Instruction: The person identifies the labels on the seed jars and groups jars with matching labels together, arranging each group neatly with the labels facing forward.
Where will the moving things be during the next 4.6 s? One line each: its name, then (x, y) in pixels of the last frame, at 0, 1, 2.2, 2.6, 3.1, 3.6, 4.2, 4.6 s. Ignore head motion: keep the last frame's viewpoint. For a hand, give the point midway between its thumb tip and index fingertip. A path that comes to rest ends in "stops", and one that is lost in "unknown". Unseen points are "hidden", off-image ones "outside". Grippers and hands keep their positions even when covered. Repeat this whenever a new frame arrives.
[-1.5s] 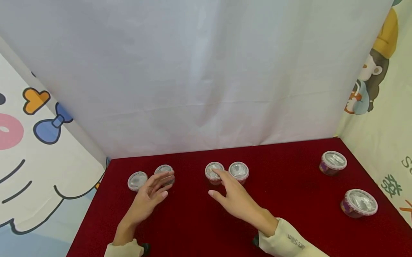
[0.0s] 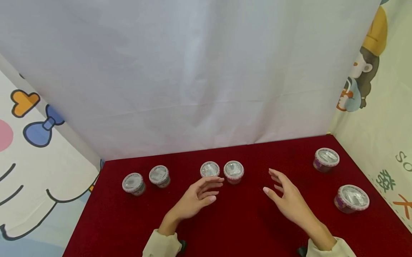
left hand: (216, 183) (247, 187) (280, 193) (294, 193) (311, 193) (322, 196) (328, 199) (330, 199)
right hand: (261, 176) (294, 179) (335, 184) (347, 185) (351, 190) (349, 192) stops

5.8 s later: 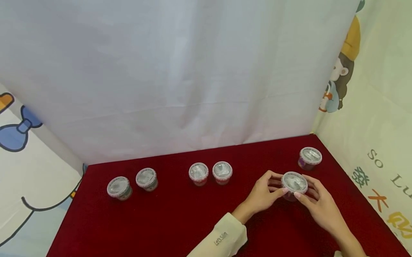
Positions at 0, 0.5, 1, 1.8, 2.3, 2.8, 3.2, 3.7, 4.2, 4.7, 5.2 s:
purple-label seed jar with clear lid: (294, 186) (276, 188) (261, 190) (248, 192) (243, 195) (240, 195) (236, 198) (233, 199) (228, 199) (227, 201) (225, 202)
left hand: (278, 180) (265, 180) (252, 181) (239, 184) (234, 184) (231, 185) (228, 187) (225, 187) (221, 187) (219, 187) (216, 189)
right hand: (290, 182) (273, 181) (259, 181) (246, 183) (241, 184) (237, 185) (234, 187) (230, 187) (228, 187) (226, 188) (223, 189)

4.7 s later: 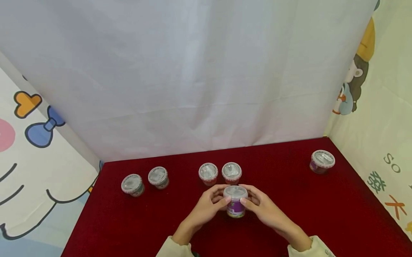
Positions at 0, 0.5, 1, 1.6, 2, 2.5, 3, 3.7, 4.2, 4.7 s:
purple-label seed jar with clear lid: (236, 201) (234, 202) (227, 205) (214, 211) (210, 214) (209, 216) stops
left hand: (228, 187) (225, 189) (219, 193) (208, 201) (204, 206) (203, 212) (203, 214) (206, 196) (225, 189) (245, 186)
right hand: (234, 188) (232, 189) (225, 192) (213, 199) (209, 204) (208, 210) (208, 213) (229, 196) (255, 182) (271, 177)

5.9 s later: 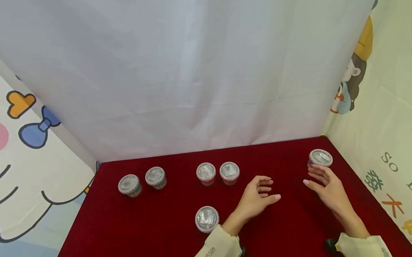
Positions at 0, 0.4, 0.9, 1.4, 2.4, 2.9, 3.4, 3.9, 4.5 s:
left hand: (269, 184) (274, 183) (282, 179) (285, 175) (295, 170) (297, 168) (300, 166) (303, 165) (310, 163)
right hand: (298, 170) (306, 168) (315, 166) (319, 163) (319, 162) (318, 162) (319, 161) (318, 161) (316, 160)

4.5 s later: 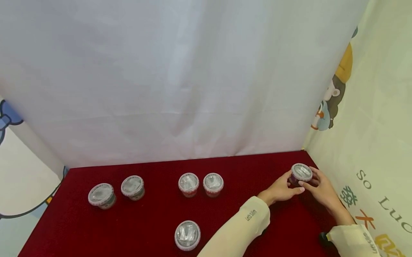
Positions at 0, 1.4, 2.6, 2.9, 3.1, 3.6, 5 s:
purple-label seed jar with clear lid: (300, 176) (284, 181) (264, 190) (259, 193) (257, 196) (248, 198) (237, 207)
left hand: (292, 176) (272, 175) (256, 182) (251, 185) (248, 187) (239, 188) (227, 193)
right hand: (297, 172) (280, 175) (261, 181) (257, 183) (254, 185) (246, 185) (234, 191)

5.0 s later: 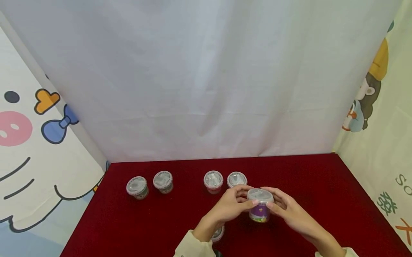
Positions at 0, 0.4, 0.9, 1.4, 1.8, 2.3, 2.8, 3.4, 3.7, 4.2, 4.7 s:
purple-label seed jar with clear lid: (260, 205) (258, 205) (253, 207) (252, 209) (249, 207) (247, 208) (246, 209) (242, 210) (241, 210) (238, 213) (237, 218)
left hand: (250, 191) (248, 193) (245, 192) (243, 194) (241, 194) (239, 194) (237, 196) (234, 196) (233, 198) (230, 203) (230, 211)
right hand: (257, 190) (254, 191) (252, 191) (249, 193) (247, 192) (245, 192) (243, 194) (241, 196) (238, 197) (235, 203) (234, 211)

